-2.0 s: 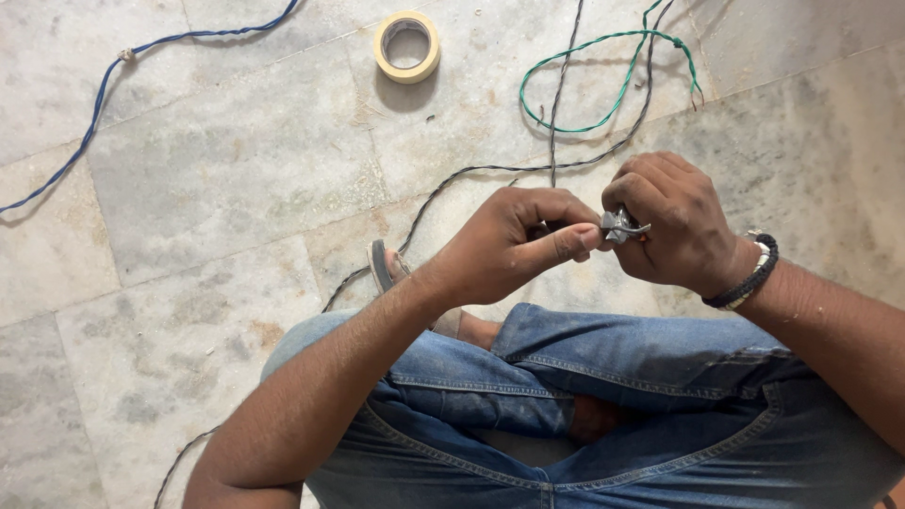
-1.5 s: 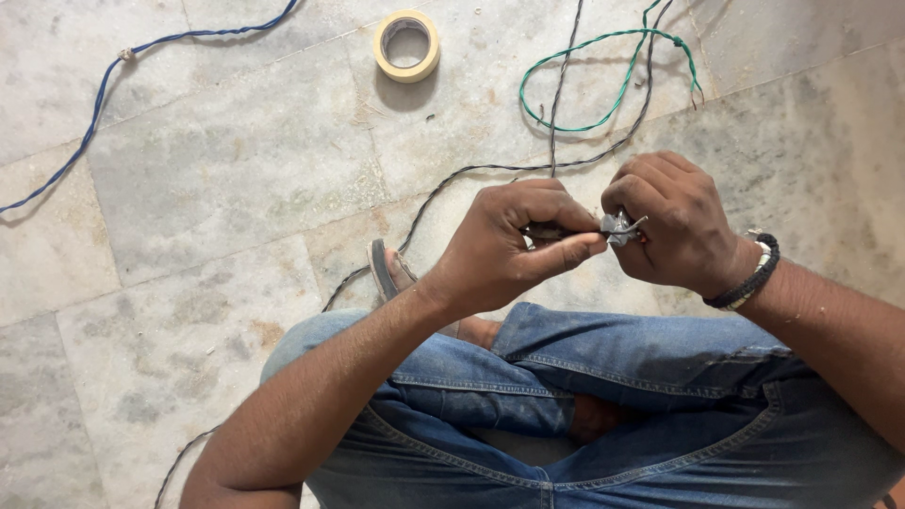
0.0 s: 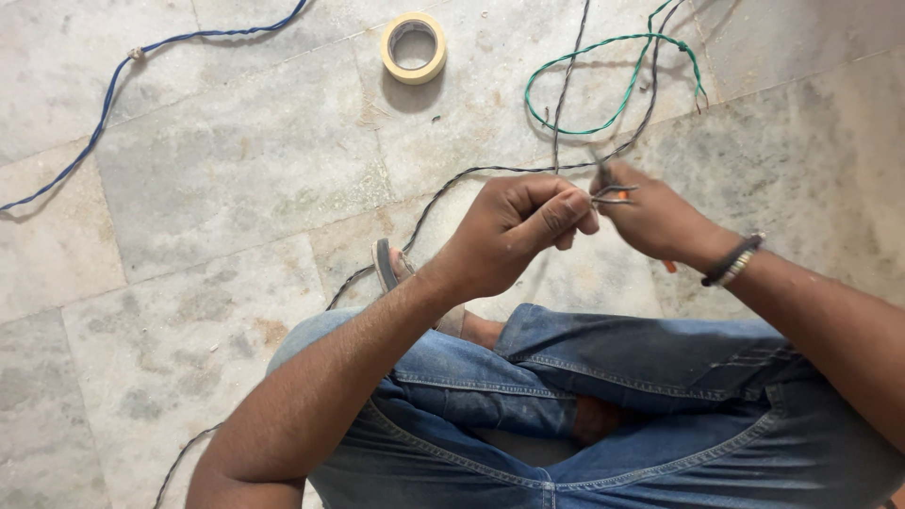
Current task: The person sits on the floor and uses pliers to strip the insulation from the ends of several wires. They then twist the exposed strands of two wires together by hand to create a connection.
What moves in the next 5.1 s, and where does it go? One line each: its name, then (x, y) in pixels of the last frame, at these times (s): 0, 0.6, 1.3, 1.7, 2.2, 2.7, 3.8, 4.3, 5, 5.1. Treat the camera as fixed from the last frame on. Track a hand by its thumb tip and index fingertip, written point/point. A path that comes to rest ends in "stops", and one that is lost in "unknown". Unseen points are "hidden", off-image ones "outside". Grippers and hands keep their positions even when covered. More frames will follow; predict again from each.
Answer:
orange-handled cutting pliers: (622, 197) (597, 256) stops
black twisted wire: (580, 202) (591, 219) (601, 228) (592, 223) (598, 228) (600, 229) (595, 222) (593, 252) (588, 229) (572, 222)
left hand: (581, 203)/(590, 230) (597, 224)/(587, 231) (599, 221)/(596, 247) (590, 235)/(589, 221) (590, 255)/(603, 242) (596, 246)/(588, 228) (588, 230)/(585, 215) (589, 266)/(588, 265) (582, 232)/(562, 225) (583, 233)/(567, 226)
right hand: (598, 200)/(603, 208) (651, 234)/(643, 185) (634, 232)/(614, 237) (634, 214)/(613, 229) (622, 209)/(614, 225) (630, 201)/(615, 213) (628, 204)/(642, 230) (609, 251)/(611, 234) (617, 220)/(602, 240) (634, 185)/(608, 207)

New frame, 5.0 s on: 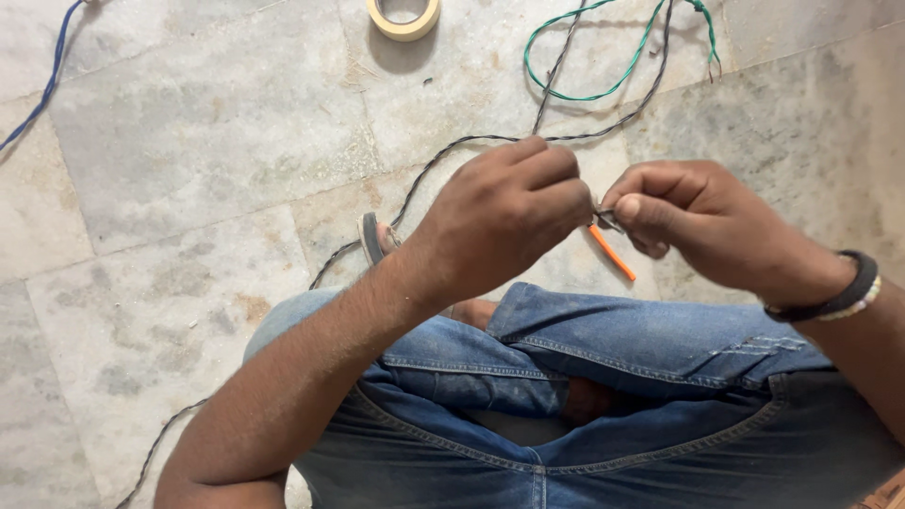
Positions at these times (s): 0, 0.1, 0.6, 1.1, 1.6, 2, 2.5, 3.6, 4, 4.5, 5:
orange-handled cutting pliers: (602, 243) (602, 243) (603, 239) (615, 147) (739, 153) (719, 175) (678, 190) (701, 187) (674, 201) (650, 202) (636, 228)
black twisted wire: (597, 215) (582, 208) (575, 205) (559, 201) (546, 183) (587, 203) (593, 224) (564, 212) (590, 216) (557, 198) (560, 192)
left hand: (591, 218)/(571, 210) (592, 220)/(576, 211) (597, 218)/(581, 203) (573, 179)/(588, 175) (550, 157)/(562, 152) (587, 204)/(596, 202) (587, 234)/(595, 243) (578, 196)/(585, 195) (587, 226)/(585, 226) (582, 193)/(579, 194) (582, 193)/(584, 192)
right hand: (628, 205)/(610, 226) (645, 166)/(615, 189) (612, 250)/(618, 204) (641, 160)/(612, 144) (682, 192)/(640, 135) (636, 184)/(610, 144) (615, 204)/(592, 161) (626, 192)/(616, 148) (601, 211)/(598, 157) (618, 202)/(610, 172) (624, 220)/(627, 174)

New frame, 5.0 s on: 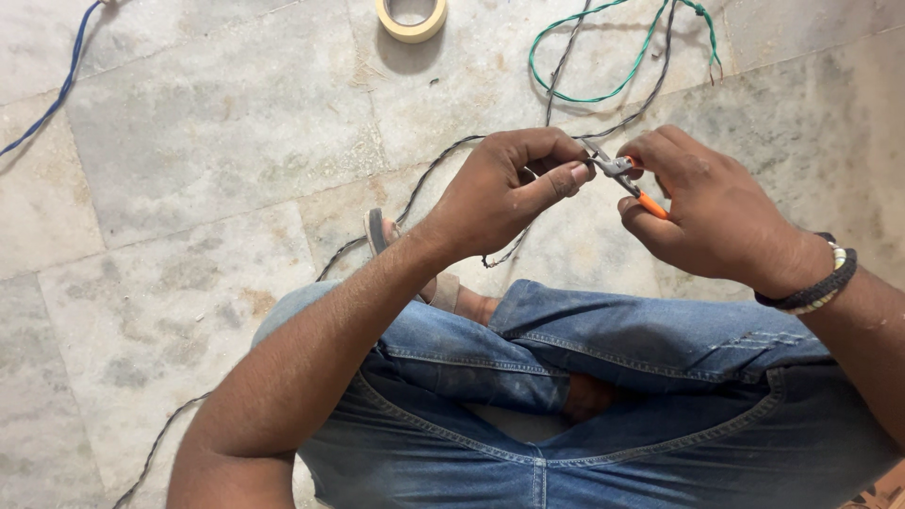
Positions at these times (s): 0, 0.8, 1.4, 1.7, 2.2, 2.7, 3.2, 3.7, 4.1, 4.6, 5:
orange-handled cutting pliers: (629, 181) (625, 184) (634, 190) (669, 146) (679, 138) (638, 187) (612, 196) (613, 199) (616, 200) (614, 197) (604, 198)
black twisted wire: (563, 175) (564, 178) (564, 173) (578, 176) (589, 189) (568, 162) (580, 172) (583, 175) (584, 174) (585, 174) (562, 191)
left hand: (584, 175)/(586, 175) (589, 178)/(591, 180) (582, 169)/(582, 172) (581, 183)/(582, 161) (590, 203)/(590, 176) (570, 164)/(570, 161) (580, 178)/(581, 173) (587, 184)/(580, 178) (589, 183)/(581, 180) (587, 182)/(582, 180) (578, 174)/(580, 184)
right hand: (625, 205)/(629, 161) (626, 200)/(631, 177) (615, 191)/(610, 182) (617, 182)/(609, 152) (620, 171)/(610, 166) (621, 210)/(614, 192) (599, 222)/(598, 208) (615, 226)/(608, 216) (618, 224)/(616, 216) (618, 222)/(618, 216) (598, 230)/(578, 208)

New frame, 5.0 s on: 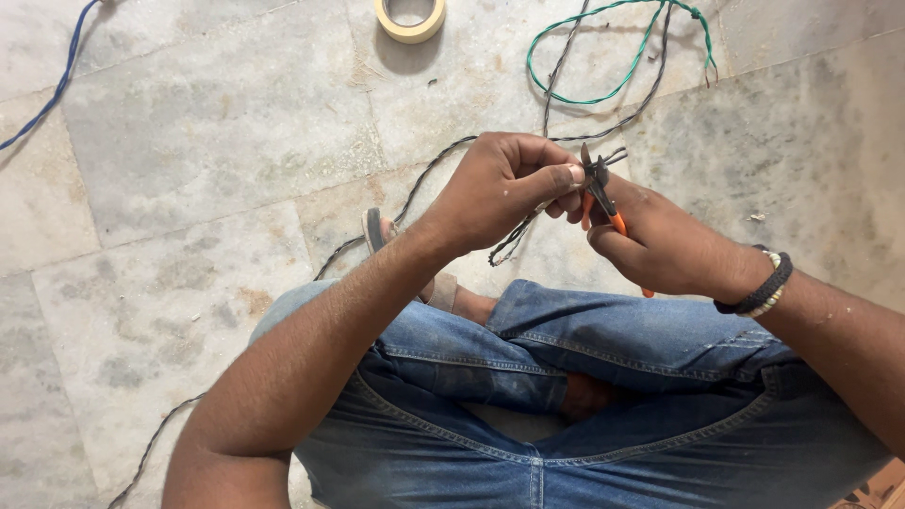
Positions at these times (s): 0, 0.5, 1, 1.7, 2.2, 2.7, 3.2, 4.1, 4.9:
black twisted wire: (559, 191) (554, 196) (578, 155) (595, 170) (594, 164) (507, 95) (554, 134) (558, 142) (598, 190)
left hand: (575, 174)/(576, 184) (573, 165)/(579, 184) (569, 159)/(582, 169) (588, 172)/(594, 174) (593, 170)/(591, 155) (510, 96)/(514, 89) (548, 137)/(553, 134) (554, 147)/(559, 147) (596, 197)/(595, 200)
right hand: (594, 229)/(574, 208) (594, 228)/(597, 210) (603, 231)/(614, 192) (629, 163)/(621, 177) (629, 160)/(634, 199) (741, 120)/(731, 172) (656, 155)/(640, 154) (621, 180)/(608, 177) (640, 255)/(627, 243)

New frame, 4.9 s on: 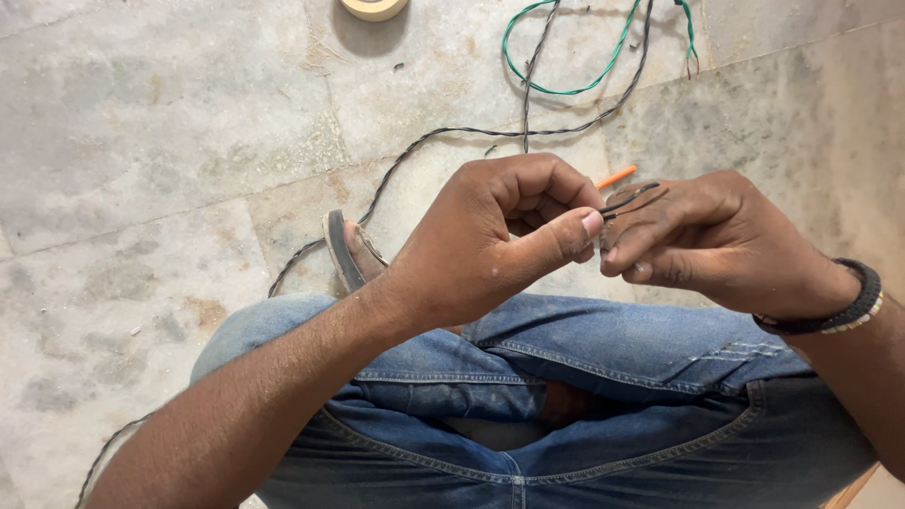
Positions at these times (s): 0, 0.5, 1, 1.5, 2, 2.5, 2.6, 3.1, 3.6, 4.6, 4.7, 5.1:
orange-handled cutting pliers: (614, 178) (614, 178) (614, 178) (614, 178) (614, 178) (614, 178) (614, 178) (614, 178) (614, 178) (575, 217) (588, 215) (507, 318)
black twisted wire: (598, 213) (573, 188) (575, 218) (567, 219) (574, 236) (574, 237) (576, 234) (558, 215) (521, 143) (529, 137) (535, 134) (413, 55)
left hand: (597, 224)/(593, 222) (598, 242)/(610, 213) (594, 228)/(590, 213) (576, 223)/(579, 204) (579, 235)/(575, 215) (575, 223)/(563, 218) (572, 219)/(567, 210) (577, 220)/(561, 199) (530, 166)/(524, 168) (525, 141)/(539, 128) (524, 137)/(536, 128) (411, 55)/(423, 52)
right hand: (638, 278)/(623, 265) (636, 263)/(618, 249) (614, 249)/(600, 231) (613, 238)/(608, 223) (605, 243)/(604, 225) (600, 242)/(600, 227) (602, 240)/(598, 224) (616, 221)/(609, 209) (621, 192)/(610, 178) (593, 245)/(614, 198) (593, 232)/(607, 218) (578, 361)/(499, 320)

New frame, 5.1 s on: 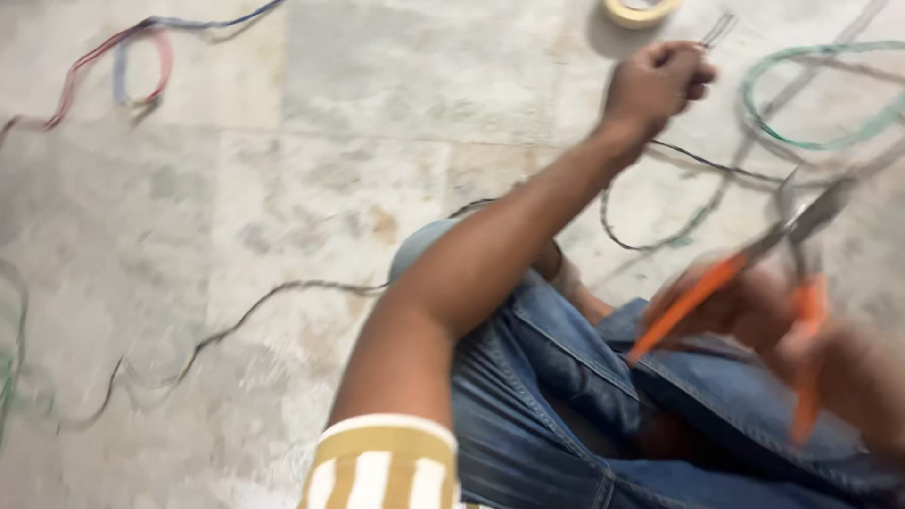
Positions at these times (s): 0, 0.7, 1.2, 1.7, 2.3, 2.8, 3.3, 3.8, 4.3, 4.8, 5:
orange-handled cutting pliers: (771, 269) (589, 390) (867, 225) (874, 224) (874, 229) (866, 231) (858, 229) (857, 226) (859, 223) (857, 216) (836, 236)
black twisted wire: (699, 51) (715, 78) (814, 144) (839, 149) (841, 155) (852, 164) (851, 171) (849, 173) (851, 171) (847, 168) (836, 158)
left hand: (699, 49)/(707, 52) (713, 76)/(718, 81) (812, 140)/(815, 140) (837, 148)/(835, 147) (843, 155)/(837, 153) (849, 165)/(846, 159) (850, 179)/(837, 177) (856, 180)/(842, 176) (858, 180)/(845, 174) (851, 175)/(837, 174) (840, 159)/(831, 159)
right hand: (786, 357)/(688, 303) (657, 445)/(583, 383) (816, 269)/(799, 219) (822, 257)/(793, 226) (812, 266)/(799, 236) (820, 266)/(830, 230) (810, 267)/(817, 232) (805, 263)/(815, 239) (818, 263)/(818, 243) (800, 253)/(812, 212) (811, 280)/(807, 238)

